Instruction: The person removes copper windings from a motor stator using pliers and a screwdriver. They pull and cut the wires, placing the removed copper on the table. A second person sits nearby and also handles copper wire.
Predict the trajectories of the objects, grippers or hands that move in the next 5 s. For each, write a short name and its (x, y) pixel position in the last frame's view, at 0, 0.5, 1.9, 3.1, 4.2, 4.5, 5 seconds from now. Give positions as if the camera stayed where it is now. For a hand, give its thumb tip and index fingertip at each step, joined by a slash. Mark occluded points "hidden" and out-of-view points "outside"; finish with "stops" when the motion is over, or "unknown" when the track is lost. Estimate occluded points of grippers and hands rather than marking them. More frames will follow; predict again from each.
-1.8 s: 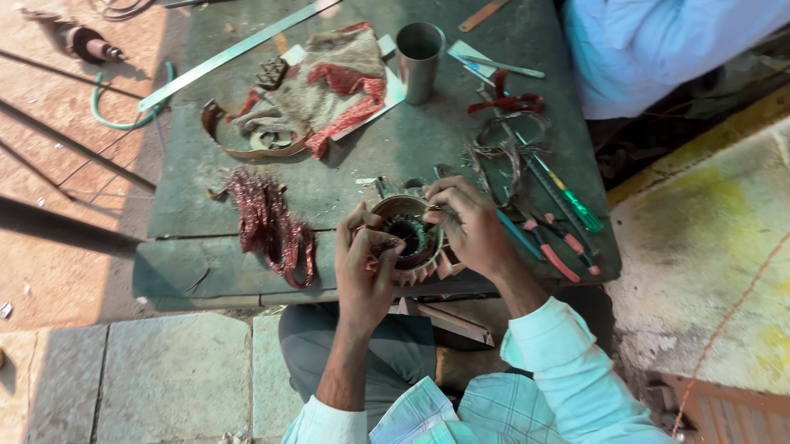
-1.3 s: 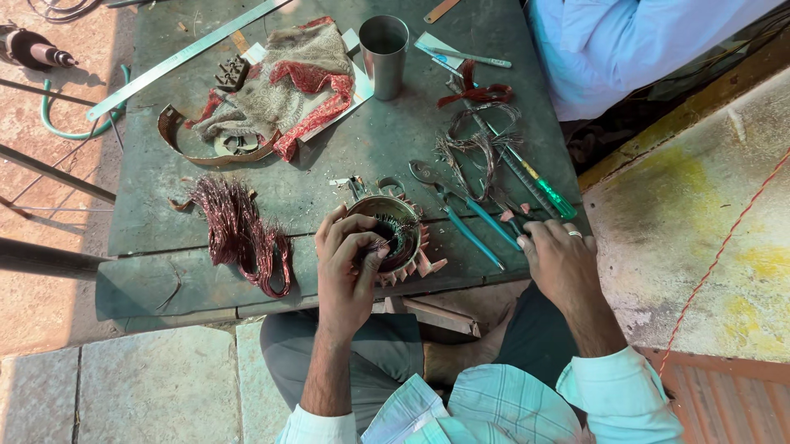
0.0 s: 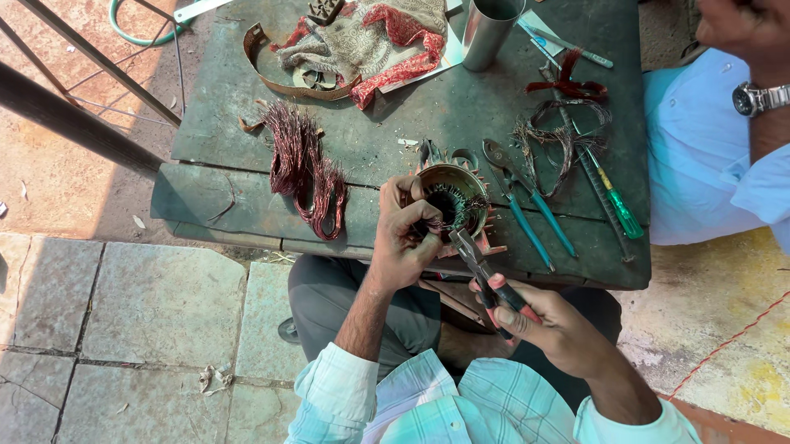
red and black handled pliers: (486, 276) (477, 258) (590, 230) stops
green handled screwdriver: (610, 189) (610, 189) (610, 189) (610, 189) (637, 218) (611, 254) (546, 216)
left hand: (437, 239)/(433, 224) (437, 242)/(435, 225) (419, 187)/(390, 156) (444, 238)/(457, 154) (447, 190)/(443, 149) (463, 158)/(451, 115) (461, 163)/(445, 117)
right hand: (500, 311)/(477, 290) (482, 274)/(463, 275) (448, 214)/(475, 149) (554, 225)/(555, 199) (667, 254)/(668, 239) (641, 293)/(631, 244) (598, 238)/(567, 206)

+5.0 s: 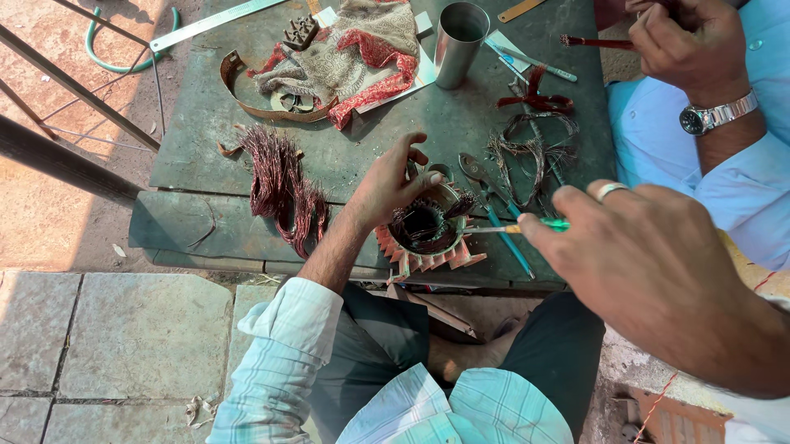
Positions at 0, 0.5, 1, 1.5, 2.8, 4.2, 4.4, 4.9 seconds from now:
green handled screwdriver: (518, 228) (532, 236) (533, 233) (516, 229) (541, 280) (575, 210) (562, 209) (543, 220)
teal handled wire cutters: (496, 210) (496, 210) (496, 210) (496, 210) (496, 210) (496, 210) (496, 210) (507, 223)
left hand: (440, 180)/(422, 137) (439, 179)/(423, 139) (439, 179)/(422, 141) (439, 179)/(421, 141) (437, 181)/(425, 151) (432, 172)/(432, 167) (399, 155)/(399, 137) (448, 318)/(452, 308)
right hand: (568, 247)/(538, 218) (574, 258)/(546, 234) (590, 253)/(547, 232) (568, 247)/(527, 221) (574, 304)/(555, 277) (576, 232)/(598, 237) (546, 232)/(557, 224) (531, 240)/(548, 235)

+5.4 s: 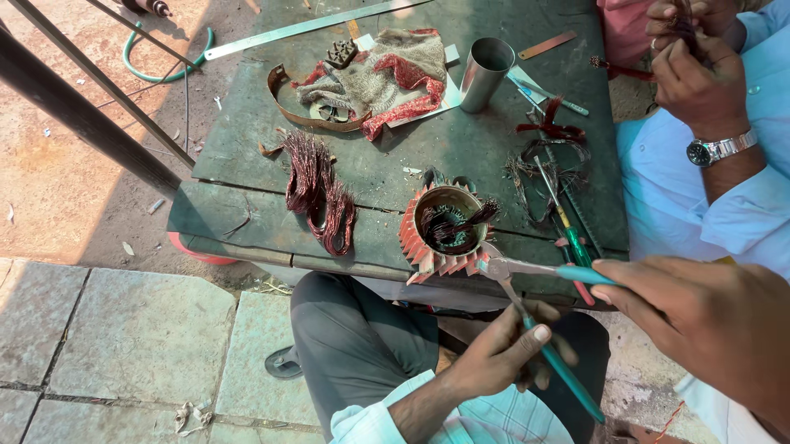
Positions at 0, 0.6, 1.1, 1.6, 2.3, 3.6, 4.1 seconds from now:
motor stator in red finned housing: (447, 227) (447, 227) (447, 227) (447, 227) (447, 227) (471, 251) (455, 233)
teal handled wire cutters: (533, 290) (498, 250) (482, 238) (473, 246) (499, 261) (492, 308) (483, 297)
left hand: (545, 330)/(551, 307) (511, 283)/(521, 291) (498, 274)/(508, 286) (492, 276)/(511, 275) (414, 232)/(422, 246) (508, 190)/(487, 204) (476, 159)/(452, 177)
right hand: (608, 301)/(609, 270) (534, 209)/(549, 199) (508, 182)/(523, 179) (512, 277)/(508, 246) (540, 312)/(528, 265) (503, 354)/(486, 338) (473, 333)/(478, 343)

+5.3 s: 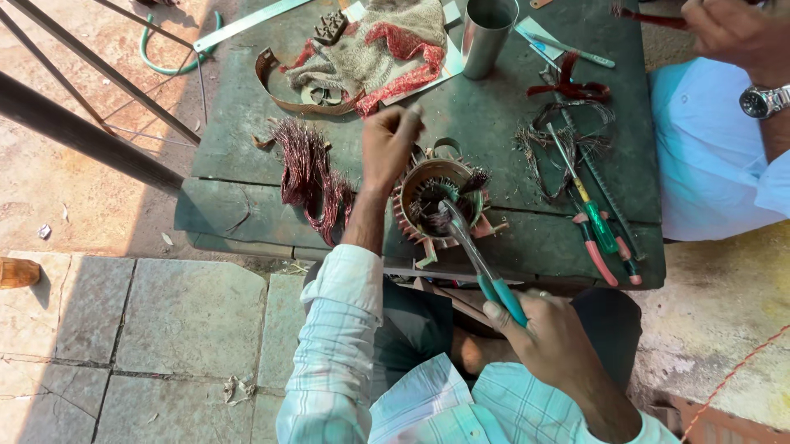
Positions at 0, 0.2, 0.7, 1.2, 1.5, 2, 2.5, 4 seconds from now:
motor stator in red finned housing: (441, 201) (439, 194) (439, 194) (439, 194) (439, 194) (439, 194) (445, 199) (427, 186)
teal handled wire cutters: (483, 271) (487, 261) (475, 264) (477, 255) (474, 245) (489, 255) (493, 262) (472, 264)
left hand: (416, 108)/(417, 125) (394, 198)/(399, 214) (486, 334)/(516, 293) (505, 331)/(508, 312) (491, 313)/(494, 302) (381, 139)/(380, 142) (442, 149)/(437, 117) (479, 337)/(506, 290)
right hand: (490, 307)/(505, 322) (492, 299)/(507, 289) (494, 315)/(480, 271) (486, 335)/(507, 296) (486, 295)/(498, 273) (497, 283)/(497, 290) (499, 298)/(492, 305) (483, 353)/(491, 317)

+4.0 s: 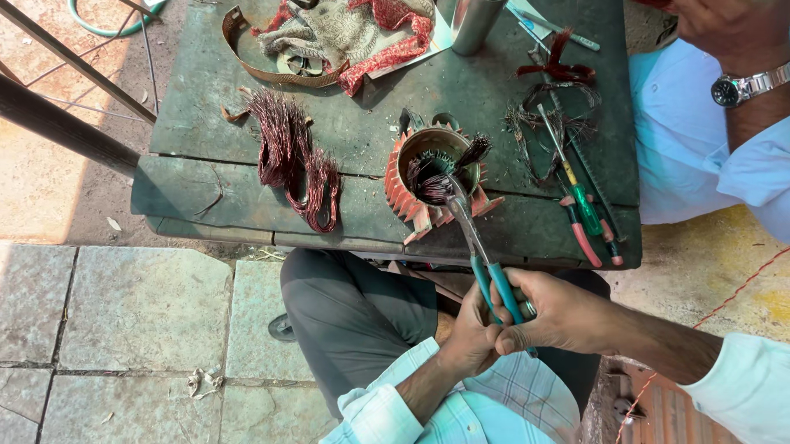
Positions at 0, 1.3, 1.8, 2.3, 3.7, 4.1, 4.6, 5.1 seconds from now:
motor stator in red finned housing: (436, 175) (436, 175) (443, 176) (443, 178) (452, 174) (449, 176) stops
teal handled wire cutters: (480, 257) (483, 255) (483, 254) (475, 242) (553, 216) stops
left hand: (492, 332)/(511, 282) (412, 239)/(424, 263) (425, 123)/(430, 102) (425, 126)/(426, 107) (441, 190)/(446, 144) (436, 186)/(426, 132) (453, 187)/(414, 123) (426, 165)/(373, 131)
right hand: (502, 350)/(500, 310) (493, 277)/(470, 261) (490, 279)/(465, 277) (465, 259)/(457, 263) (474, 201)/(500, 127) (449, 198)/(473, 116) (483, 152)/(494, 115) (486, 148)/(485, 139)

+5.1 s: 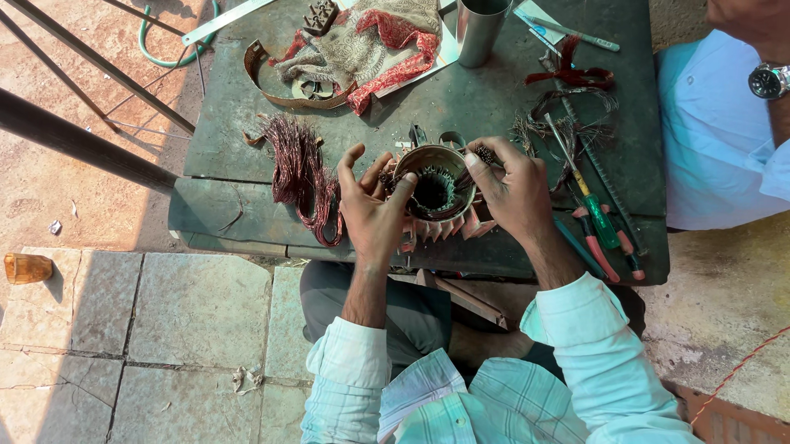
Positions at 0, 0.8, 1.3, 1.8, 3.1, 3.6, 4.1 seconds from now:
motor stator in red finned housing: (434, 187) (438, 187) (439, 202) (465, 215) (463, 207) (434, 198) (431, 191)
green handled screwdriver: (583, 185) (590, 184) (626, 270) (593, 275) (545, 290) (534, 279) (567, 256)
left hand: (411, 175)/(362, 145) (373, 132)/(380, 114) (437, 132)/(444, 125) (483, 143)/(481, 128) (464, 138)/(464, 125) (421, 132)/(430, 122) (406, 126)/(419, 122)
right hand: (470, 156)/(471, 147) (590, 211)/(609, 199) (654, 300)/(656, 262) (621, 302)/(625, 271) (574, 308)/(555, 293) (553, 314)/(555, 279) (597, 288)/(599, 258)

